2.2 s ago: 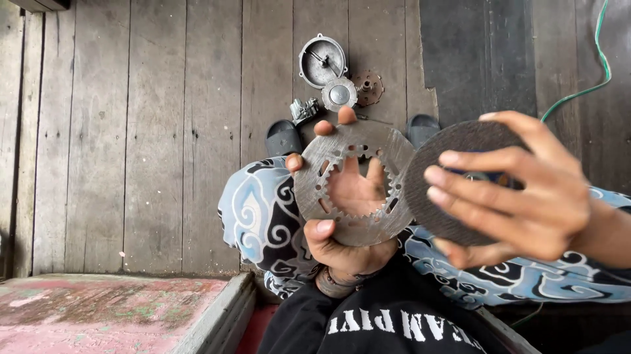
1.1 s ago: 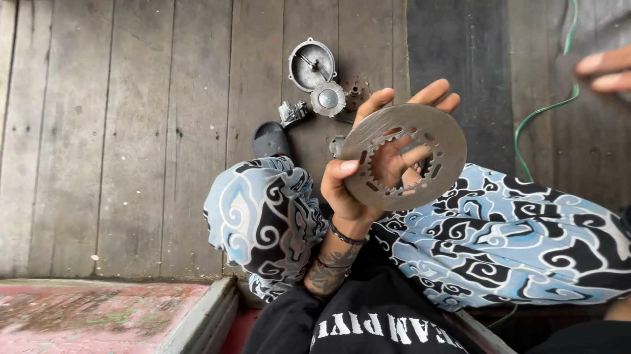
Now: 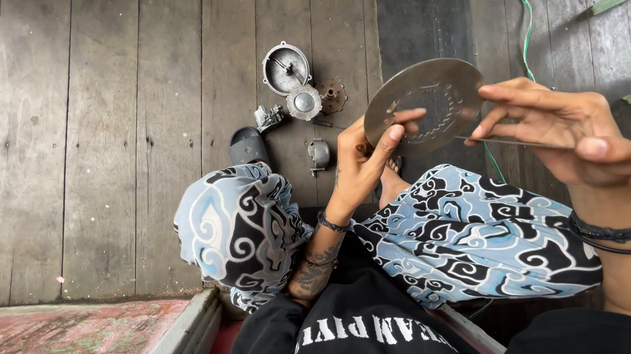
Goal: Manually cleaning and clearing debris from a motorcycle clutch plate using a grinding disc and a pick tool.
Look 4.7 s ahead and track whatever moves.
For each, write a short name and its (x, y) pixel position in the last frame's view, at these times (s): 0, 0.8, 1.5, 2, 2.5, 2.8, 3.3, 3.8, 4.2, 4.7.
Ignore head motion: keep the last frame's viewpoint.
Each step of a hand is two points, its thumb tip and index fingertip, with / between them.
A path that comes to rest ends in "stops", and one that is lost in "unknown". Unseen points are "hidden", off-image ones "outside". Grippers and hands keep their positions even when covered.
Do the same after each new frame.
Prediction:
silver toothed clutch plate: (424, 107) (414, 91) (389, 136) (346, 153) (357, 139) (382, 153) (375, 158) (388, 160) (387, 163) (382, 177)
dark grinding disc with blue label: (523, 144) (605, 105) (509, 156) (520, 144) (523, 141) (475, 189) (471, 188) (444, 225) (445, 223) (506, 169)
left hand: (401, 130)/(411, 111) (412, 149)/(408, 104) (360, 133)/(376, 127) (328, 157)/(336, 152) (351, 159)/(338, 134) (370, 177)/(373, 135) (359, 183)/(357, 140) (370, 189)/(358, 142) (369, 193)/(372, 151) (359, 192)/(372, 165)
right hand: (571, 155)/(488, 94) (625, 92)/(606, 50) (550, 168)/(493, 120) (536, 121)/(507, 97) (532, 181)/(505, 108) (444, 226)/(441, 185) (419, 232)/(419, 213) (424, 233)/(421, 212) (421, 234)/(420, 214) (472, 217)/(476, 170)

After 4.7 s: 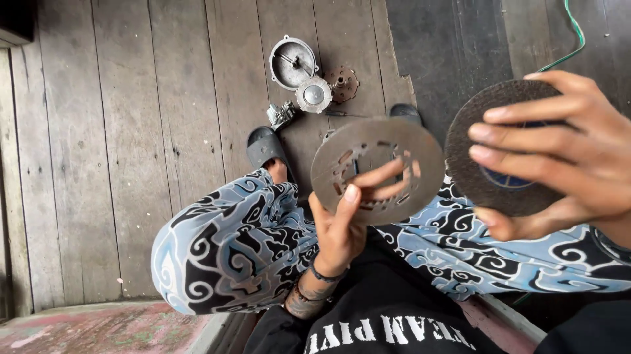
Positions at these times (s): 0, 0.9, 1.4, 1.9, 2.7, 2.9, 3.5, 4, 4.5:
silver toothed clutch plate: (377, 171) (365, 200) (360, 205) (362, 209) (367, 214) (370, 213) (363, 187) (367, 159) (346, 172)
dark grinding disc with blue label: (513, 148) (486, 194) (472, 222) (499, 203) (529, 176) (508, 205) (482, 201) (489, 200) (448, 202)
left hand: (354, 191)/(366, 160) (310, 194)/(343, 179) (300, 205)/(337, 175) (302, 216)/(334, 174) (314, 208)/(330, 186) (325, 191)/(365, 165) (287, 167)/(359, 119) (335, 181)/(344, 89) (312, 194)/(308, 113)
right hand: (479, 203)/(478, 154) (444, 241)/(436, 203) (442, 235)/(436, 209) (450, 229)/(452, 204) (523, 240)/(483, 159) (550, 258)/(451, 191) (543, 221)/(409, 194) (536, 242)/(441, 195) (444, 248)/(411, 189)

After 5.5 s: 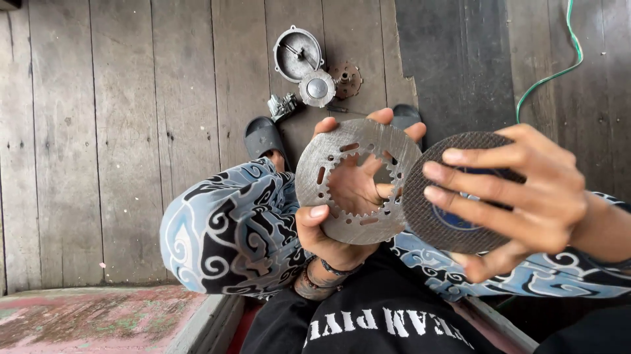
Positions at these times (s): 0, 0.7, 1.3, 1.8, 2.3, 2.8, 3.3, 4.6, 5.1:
silver toothed clutch plate: (359, 181) (364, 194) (356, 189) (353, 188) (347, 190) (342, 194) (343, 198) (352, 200) (344, 197)
dark grinding disc with blue label: (465, 194) (474, 194) (441, 250) (437, 242) (440, 230) (438, 244) (431, 237) (478, 217) (470, 200)
left hand: (324, 208)/(329, 117) (331, 224)/(338, 133) (323, 220)/(312, 130) (334, 228)/(303, 138) (333, 232)/(291, 147) (335, 238)/(278, 156) (332, 239)/(276, 158) (337, 274)/(282, 164) (307, 238)/(283, 159)
right hand: (451, 265)/(423, 209) (448, 254)/(430, 207) (442, 285)/(412, 233) (436, 280)/(404, 227) (439, 273)/(409, 221) (440, 283)/(408, 230) (423, 289)/(394, 244) (447, 277)/(435, 233) (429, 257)/(415, 233)

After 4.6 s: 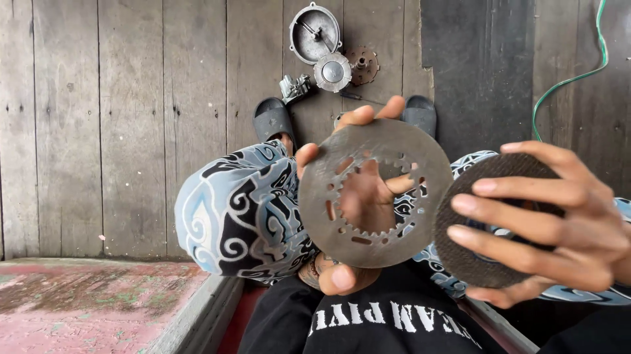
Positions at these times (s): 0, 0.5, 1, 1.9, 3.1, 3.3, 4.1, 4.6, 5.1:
silver toothed clutch plate: (376, 193) (365, 189) (366, 189) (356, 194) (363, 195) (365, 196) (362, 192) (356, 191) (363, 184)
dark grinding disc with blue label: (501, 220) (495, 202) (477, 224) (482, 220) (473, 252) (466, 255) (475, 226) (471, 232) (467, 234)
left hand: (353, 268)/(305, 148) (323, 228)/(304, 143) (327, 230)/(303, 152) (312, 232)/(291, 154) (314, 227)/(299, 143) (316, 218)/(299, 143) (323, 228)/(300, 152) (318, 225)/(289, 148) (325, 220)/(299, 140)
right hand: (460, 279)/(454, 233) (444, 257)/(433, 232) (444, 275)/(427, 244) (439, 263)/(428, 242) (447, 269)/(437, 248) (445, 282)/(432, 254) (445, 265)/(433, 231) (438, 264)/(427, 236) (440, 269)/(426, 236)

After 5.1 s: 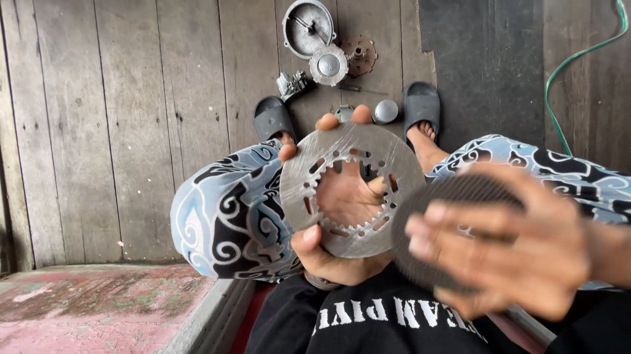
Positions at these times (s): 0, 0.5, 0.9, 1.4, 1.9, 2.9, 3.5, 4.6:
dark grinding disc with blue label: (462, 234) (460, 234) (453, 246) (459, 232) (472, 203) (471, 203) (444, 249) (476, 212)
left hand: (315, 229)/(285, 150) (313, 230)/(275, 153) (309, 225)/(277, 148) (310, 227)/(279, 151) (309, 225)/(279, 148) (315, 231)/(277, 151) (316, 231)/(282, 150) (308, 240)/(273, 164)
right hand: (437, 271)/(420, 238) (434, 261)/(419, 235) (433, 286)/(418, 251) (433, 283)/(416, 250) (435, 245)/(423, 225) (429, 252)/(417, 237) (425, 273)/(411, 246) (434, 251)/(421, 237)

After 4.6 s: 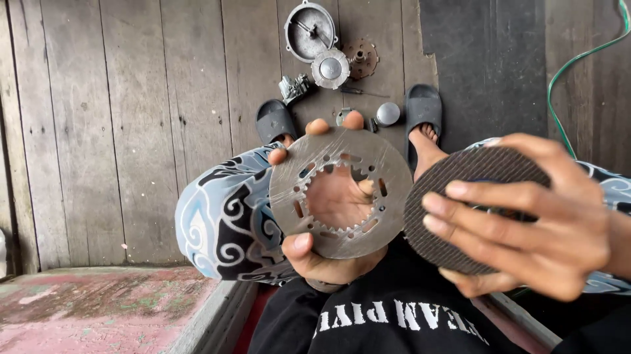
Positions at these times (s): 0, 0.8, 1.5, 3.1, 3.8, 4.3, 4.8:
silver toothed clutch plate: (341, 193) (347, 186) (354, 123) (349, 41) (351, 66) (345, 57) (339, 61)
dark grinding disc with blue label: (478, 209) (568, 84) (467, 128) hidden hidden (368, 87) (368, 87)
left hand: (307, 239)/(271, 162) (312, 221)/(290, 137) (295, 133)/(323, 55) (301, 40)/outside (316, 64)/(341, 43) (313, 56)/(336, 29) (308, 60)/(329, 31)
right hand: (435, 249)/(422, 235) (534, 142)/(522, 84) (446, 163)/(446, 115) (399, 16)/outside (348, 75)/(351, 69) (357, 113)/(361, 111) (363, 126)/(362, 118)

